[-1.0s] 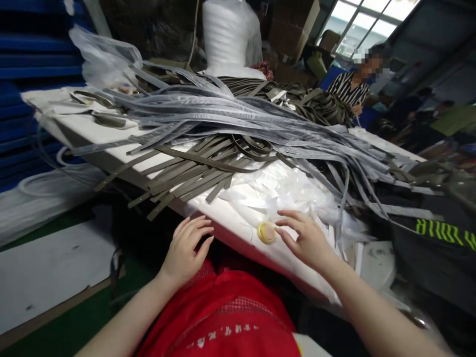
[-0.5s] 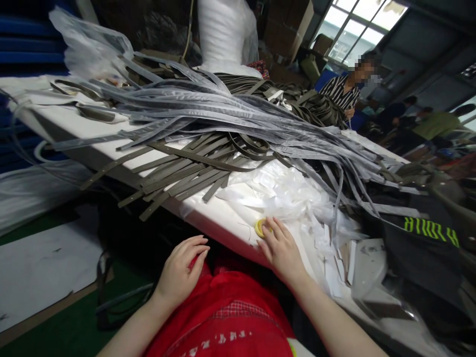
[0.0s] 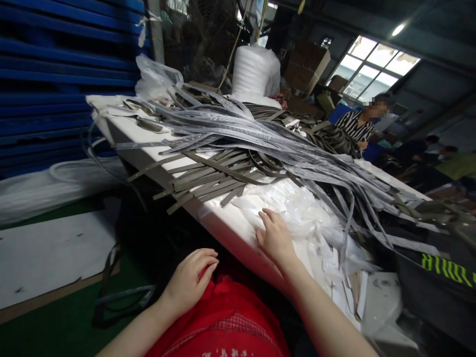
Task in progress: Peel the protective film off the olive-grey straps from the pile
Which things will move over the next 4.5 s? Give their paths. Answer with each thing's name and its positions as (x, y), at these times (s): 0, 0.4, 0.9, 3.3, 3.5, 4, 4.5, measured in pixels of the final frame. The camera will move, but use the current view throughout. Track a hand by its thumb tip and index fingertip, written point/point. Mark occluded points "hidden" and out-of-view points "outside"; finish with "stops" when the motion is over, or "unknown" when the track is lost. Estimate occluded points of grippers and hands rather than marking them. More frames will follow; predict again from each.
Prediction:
translucent plastic film sleeve: hidden hidden (232, 236) (167, 286) (166, 287) (214, 269) (214, 258)
left hand: (212, 264)/(218, 266) (203, 271)/(210, 274) (229, 235)/(229, 214) (66, 343)/(68, 356) (76, 339)/(77, 351) (217, 275)/(213, 284) (207, 267)/(206, 283)
right hand: (261, 227)/(260, 216) (256, 223)/(255, 224) (242, 280)/(258, 287) (227, 290)/(229, 286) (236, 274)/(240, 273) (218, 278)/(214, 271) (221, 246)/(219, 260)

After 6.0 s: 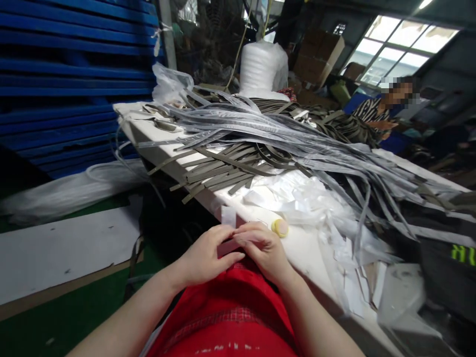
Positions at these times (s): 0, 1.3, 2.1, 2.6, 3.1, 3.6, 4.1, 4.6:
translucent plastic film sleeve: (229, 226) (220, 237) (220, 243) (210, 233) (220, 232) (232, 230) (229, 258) (204, 293)
olive-grey strap with holes: hidden hidden hidden hidden (231, 157) (203, 170) (241, 201) (242, 241)
left hand: (241, 250)/(241, 250) (227, 255)/(231, 265) (227, 259)/(226, 277) (216, 245)/(218, 259) unknown
right hand: (242, 240)/(235, 242) (231, 245)/(232, 252) (217, 240)/(223, 244) (233, 188)/(238, 180) (249, 166)/(249, 164) (242, 227)/(242, 228) (225, 227)/(221, 250) (253, 212)/(245, 211)

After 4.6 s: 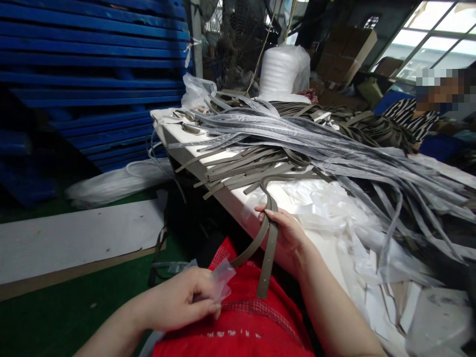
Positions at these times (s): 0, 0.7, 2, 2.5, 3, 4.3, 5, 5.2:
translucent plastic film sleeve: (221, 281) (213, 263) (211, 260) (194, 249) (211, 255) (205, 256) (214, 249) (218, 246)
olive-grey strap with holes: (257, 238) hidden (218, 196) (256, 202) (245, 214) (215, 200) (221, 200) (222, 199)
olive-grey strap with holes: (269, 253) hidden (248, 207) (271, 206) (264, 208) (257, 226) (253, 222) (254, 220)
left hand: (222, 309)/(214, 326) (215, 289)/(212, 309) (209, 280)/(209, 292) (201, 265)/(201, 279) (213, 270)/(206, 288) (216, 255)/(214, 265) (225, 261)/(213, 273) (224, 260)/(223, 269)

